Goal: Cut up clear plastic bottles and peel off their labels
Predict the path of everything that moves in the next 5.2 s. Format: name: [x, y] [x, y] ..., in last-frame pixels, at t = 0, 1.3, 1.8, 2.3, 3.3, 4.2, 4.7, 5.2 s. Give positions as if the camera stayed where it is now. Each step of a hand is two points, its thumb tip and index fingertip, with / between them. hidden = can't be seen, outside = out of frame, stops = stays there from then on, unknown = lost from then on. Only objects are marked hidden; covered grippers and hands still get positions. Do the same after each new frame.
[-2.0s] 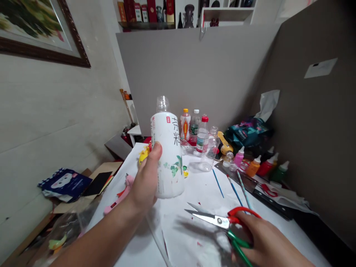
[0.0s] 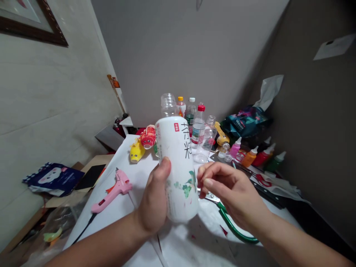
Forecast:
plastic tea bottle with white label: [177, 163] [185, 167] [184, 167] [178, 161] [182, 166] [177, 160] [178, 162] [178, 164]
left hand: [168, 157]/[186, 161] [181, 159]/[196, 162] [180, 156]/[195, 167] [171, 150]/[187, 156] [180, 155]/[191, 162] [173, 150]/[187, 158] unknown
right hand: [202, 182]/[205, 186] [203, 169]/[202, 173] [200, 172]/[198, 176] [200, 178]/[197, 179] [199, 177]/[197, 180] [199, 213]/[191, 213] [201, 215]/[189, 207] [201, 194]/[202, 193]

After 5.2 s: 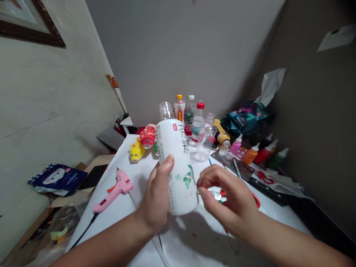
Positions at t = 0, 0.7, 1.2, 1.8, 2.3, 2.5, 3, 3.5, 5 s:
plastic tea bottle with white label: [177, 163] [184, 160] [185, 170] [183, 170] [184, 166] [184, 168] [184, 170] [184, 166] [189, 164]
left hand: [171, 156]/[185, 156] [181, 161]/[173, 142] [200, 193]/[188, 221] [200, 210]/[185, 228] [191, 207]/[184, 225] [197, 205]/[188, 227] [201, 201]/[188, 226] [195, 209]/[188, 225] [197, 205]/[197, 213]
right hand: [200, 193]/[201, 193] [197, 215]/[196, 162] [199, 202]/[200, 169] [203, 198]/[197, 170] [207, 191]/[195, 174] [199, 195]/[195, 171] [201, 195]/[194, 170] [206, 191]/[194, 173] [201, 190]/[199, 166]

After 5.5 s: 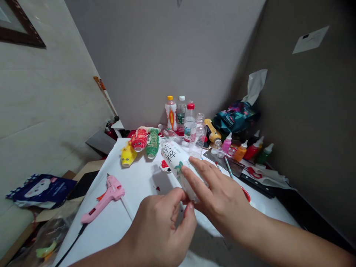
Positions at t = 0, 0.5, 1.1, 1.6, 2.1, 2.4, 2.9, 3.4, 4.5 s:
plastic tea bottle with white label: [177, 166] [174, 167] [174, 170] [172, 216] [174, 214] [173, 214] [176, 211] [169, 206] [174, 207]
left hand: [185, 204]/[181, 220] [183, 208]/[179, 227] [178, 204]/[176, 226] [155, 179]/[154, 156] [179, 187]/[189, 180] [183, 191]/[194, 178] [187, 185]/[187, 170] [185, 181]/[181, 171] [189, 190]/[187, 181]
right hand: [196, 185]/[185, 171] [192, 189]/[182, 174] [191, 193]/[181, 175] [196, 229]/[186, 180] [202, 190]/[189, 173] [207, 194]/[195, 190] [207, 188]/[195, 190] [201, 196]/[189, 202] [202, 193]/[195, 198]

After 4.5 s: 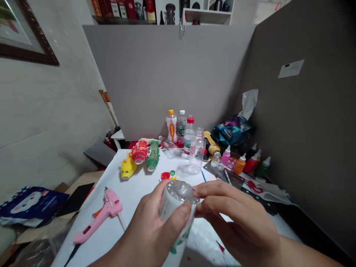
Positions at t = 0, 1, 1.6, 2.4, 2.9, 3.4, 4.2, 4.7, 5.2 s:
plastic tea bottle with white label: [177, 224] [174, 227] [176, 213] [182, 210] [184, 206] [182, 208] [183, 211] [182, 212] [184, 205]
left hand: [191, 205]/[189, 196] [189, 196]/[186, 194] [190, 204]/[181, 191] [196, 215]/[174, 184] [197, 213]/[179, 182] [197, 215]/[176, 184] [199, 225]/[178, 188] [197, 221]/[178, 189] [198, 211]/[179, 183]
right hand: [204, 208]/[198, 214] [207, 210]/[210, 216] [196, 213]/[201, 211] [205, 219]/[211, 220] [211, 212]/[211, 216] [208, 216]/[211, 219] [207, 220]/[212, 224] [206, 220]/[214, 225] [210, 214]/[213, 220]

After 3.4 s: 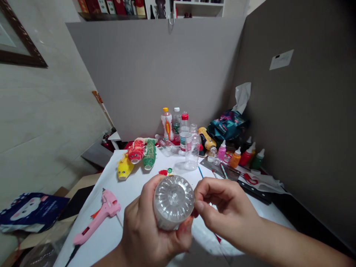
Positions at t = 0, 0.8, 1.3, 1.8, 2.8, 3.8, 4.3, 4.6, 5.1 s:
left hand: [187, 210]/[167, 181] [189, 220]/[169, 185] [188, 215]/[169, 186] [189, 206]/[171, 180] [189, 216]/[165, 180] [188, 214]/[162, 175] [189, 214]/[161, 178] [189, 210]/[160, 177] [188, 214]/[164, 179]
right hand: [198, 210]/[201, 213] [198, 214]/[202, 217] [197, 214]/[204, 219] [201, 208]/[204, 213] [199, 212]/[200, 214] [195, 210]/[191, 215] [194, 204]/[186, 202] [195, 203]/[189, 208] [202, 208]/[200, 216]

